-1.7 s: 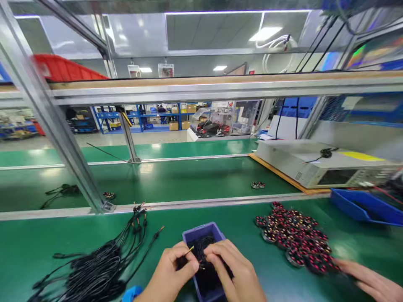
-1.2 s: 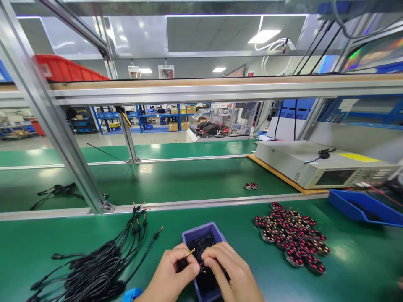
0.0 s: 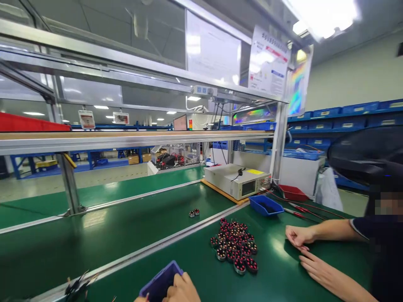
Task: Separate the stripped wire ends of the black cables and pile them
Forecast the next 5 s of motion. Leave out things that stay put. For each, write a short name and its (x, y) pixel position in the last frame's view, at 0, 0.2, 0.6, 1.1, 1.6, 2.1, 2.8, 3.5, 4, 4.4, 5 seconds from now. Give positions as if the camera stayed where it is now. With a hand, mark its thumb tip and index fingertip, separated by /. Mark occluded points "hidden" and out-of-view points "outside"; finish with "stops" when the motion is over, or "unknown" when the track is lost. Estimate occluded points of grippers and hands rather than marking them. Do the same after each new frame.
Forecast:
right hand: (164, 291)/outside (164, 299)/outside (170, 299)/outside (166, 292)/(163, 296) (168, 289)/(165, 299) (169, 299)/outside (166, 297)/(160, 301) (166, 298)/outside (172, 292)/(163, 299) (170, 296)/outside (169, 300)/outside

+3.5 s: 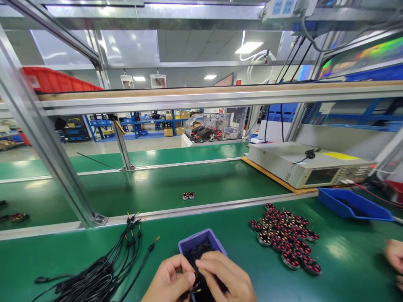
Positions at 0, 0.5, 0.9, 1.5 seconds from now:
right hand: (205, 265)/(194, 265) (212, 263)/(203, 267) (210, 267)/(204, 275) (209, 270)/(197, 271)

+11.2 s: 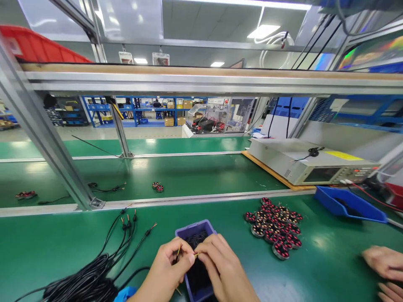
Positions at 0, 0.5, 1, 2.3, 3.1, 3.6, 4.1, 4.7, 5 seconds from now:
right hand: (205, 249)/(196, 255) (210, 246)/(199, 251) (208, 247)/(199, 253) (206, 245)/(203, 251) (202, 253)/(201, 262) (199, 251)/(192, 257) (200, 250)/(196, 254) (200, 251)/(195, 257) (198, 255)/(191, 262)

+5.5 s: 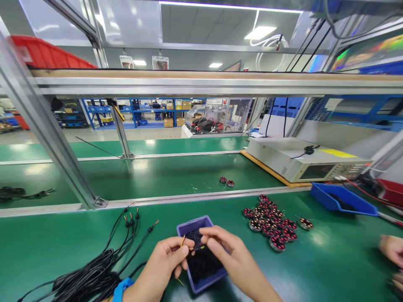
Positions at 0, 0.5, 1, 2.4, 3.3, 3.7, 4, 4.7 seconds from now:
black cable with stripped ends: (188, 253) (190, 269) (188, 269) (189, 272) (190, 276) (190, 276) (190, 277) (191, 280)
left hand: (192, 244)/(194, 249) (194, 248)/(194, 257) (193, 247)/(189, 257) (196, 250)/(189, 258) (198, 258)/(189, 267) (197, 254)/(190, 265) (198, 255)/(190, 265) (199, 258)/(191, 267)
right hand: (205, 240)/(195, 239) (199, 243)/(196, 252) (205, 233)/(205, 249) (202, 241)/(200, 256) (198, 244)/(199, 257) (194, 249)/(193, 263) (198, 241)/(196, 237) (197, 243)/(196, 245)

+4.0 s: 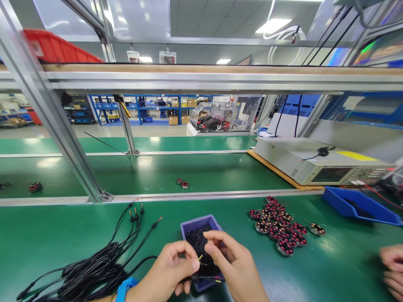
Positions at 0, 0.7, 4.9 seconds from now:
black cable with stripped ends: (195, 276) (196, 279) (156, 183)
left hand: (203, 254)/(195, 263) (204, 257)/(195, 266) (168, 250)/(170, 248)
right hand: (204, 241)/(201, 236) (202, 243)/(201, 244) (204, 241)/(194, 241)

